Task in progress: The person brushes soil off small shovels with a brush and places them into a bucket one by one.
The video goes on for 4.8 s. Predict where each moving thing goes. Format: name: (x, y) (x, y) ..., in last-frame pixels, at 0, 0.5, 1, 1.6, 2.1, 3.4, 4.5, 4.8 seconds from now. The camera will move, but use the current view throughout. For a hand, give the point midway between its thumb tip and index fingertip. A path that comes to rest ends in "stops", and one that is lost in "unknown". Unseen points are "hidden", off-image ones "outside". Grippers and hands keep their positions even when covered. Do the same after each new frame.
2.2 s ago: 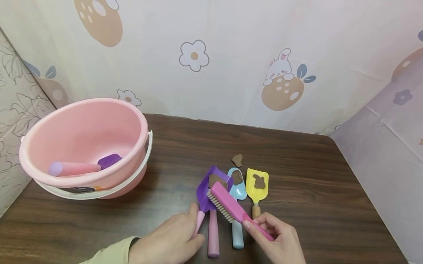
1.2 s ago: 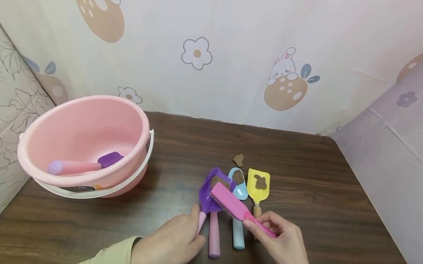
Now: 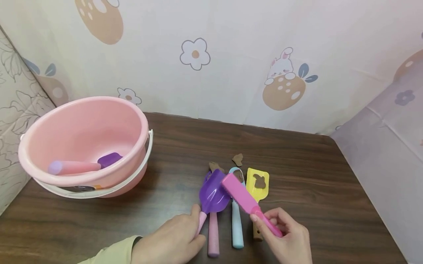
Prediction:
pink scrub brush: (250, 204) (234, 219) (236, 217) (261, 197) (239, 216) (243, 215) (281, 195) (278, 195)
square purple shovel with pink handle: (208, 205) (207, 213) (208, 212) (212, 212) (208, 209) (217, 204) (212, 215) (213, 212)
left hand: (208, 232) (210, 234) (209, 236) (210, 240) (209, 234) (215, 237) (210, 247) (211, 243)
right hand: (265, 222) (251, 235) (254, 233) (275, 215) (257, 232) (254, 226) (288, 214) (289, 215)

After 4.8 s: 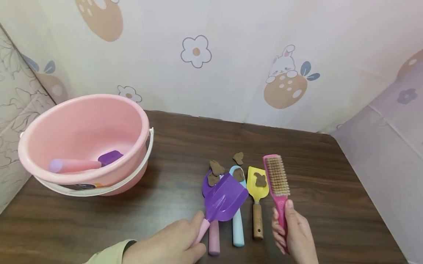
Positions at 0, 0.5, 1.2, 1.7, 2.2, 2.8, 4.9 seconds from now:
pink scrub brush: (280, 194) (237, 221) (272, 194) (251, 186) (237, 185) stops
square purple shovel with pink handle: (213, 211) (217, 200) (209, 211) (202, 207) (186, 198) (124, 145) hidden
left hand: (212, 242) (218, 230) (206, 241) (202, 233) (186, 225) (124, 177) unknown
right hand: (290, 214) (253, 235) (282, 211) (255, 206) (243, 200) (240, 200) (244, 204)

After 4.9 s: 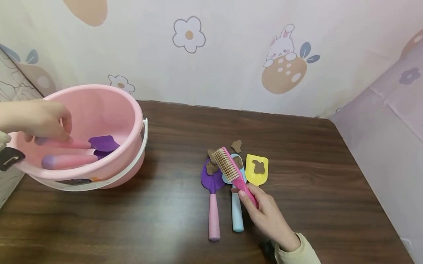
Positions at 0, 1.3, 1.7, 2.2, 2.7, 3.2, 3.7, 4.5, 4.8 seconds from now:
pointed purple trowel with pink handle: (213, 197) (213, 197) (213, 197) (213, 197) (213, 197) (211, 197) (203, 193) (202, 201) (204, 203)
right hand: (243, 194) (242, 195) (243, 197) (243, 199) (242, 200) (242, 201) (242, 201) (244, 201) (247, 201)

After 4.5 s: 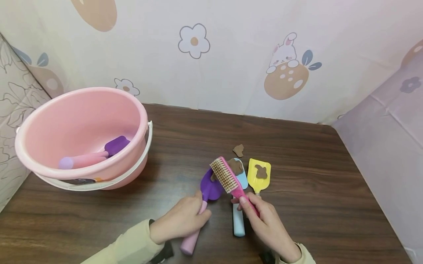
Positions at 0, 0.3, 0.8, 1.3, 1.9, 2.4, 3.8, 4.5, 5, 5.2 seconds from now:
pink scrub brush: (235, 188) (237, 186) (234, 191) (226, 201) (230, 193) (234, 187) (268, 169) (233, 195) (228, 196) (241, 184)
brown soil clump: (213, 177) (215, 177) (218, 176) (221, 175) (225, 175) (227, 170) (241, 176) stops
left hand: (213, 208) (215, 207) (217, 210) (217, 215) (221, 218) (221, 217) (215, 216) (218, 215) (219, 219) (217, 221)
right hand: (245, 205) (248, 205) (250, 207) (244, 210) (249, 204) (253, 200) (283, 183) (252, 208) (247, 209) (260, 200)

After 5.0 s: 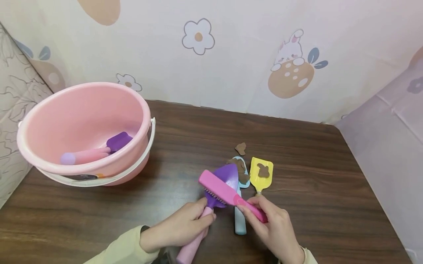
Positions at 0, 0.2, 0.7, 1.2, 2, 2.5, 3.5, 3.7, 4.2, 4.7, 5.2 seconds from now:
pink scrub brush: (231, 195) (244, 184) (261, 177) (232, 205) (269, 181) (241, 212) (270, 185) (282, 181) (242, 203) (242, 208) (297, 182)
pointed purple trowel with pink handle: (208, 209) (208, 209) (208, 208) (211, 211) (212, 214) (214, 209) (217, 229) (208, 221) (210, 202) (212, 208) (211, 225)
left hand: (221, 217) (220, 220) (219, 217) (224, 220) (225, 226) (229, 220) (223, 243) (220, 232) (224, 214) (225, 222) (221, 237)
right hand: (250, 208) (263, 199) (281, 195) (255, 221) (286, 199) (257, 221) (286, 205) (297, 202) (260, 214) (258, 217) (308, 204)

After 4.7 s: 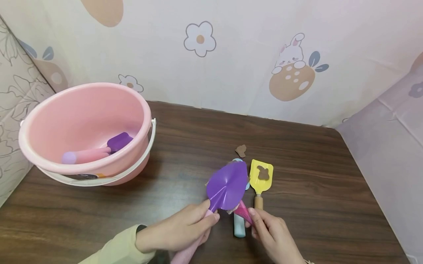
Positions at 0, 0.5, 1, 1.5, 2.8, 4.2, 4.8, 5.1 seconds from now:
pink scrub brush: (241, 210) (296, 185) (280, 189) (265, 196) (261, 195) (253, 194) stops
pointed purple trowel with pink handle: (211, 210) (210, 226) (201, 210) (191, 204) (129, 143) (76, 133) (95, 135) (100, 135)
left hand: (224, 224) (219, 239) (206, 231) (196, 218) (147, 156) (81, 133) (100, 133) (102, 138)
right hand: (257, 220) (308, 207) (295, 210) (285, 212) (283, 214) (277, 215) stops

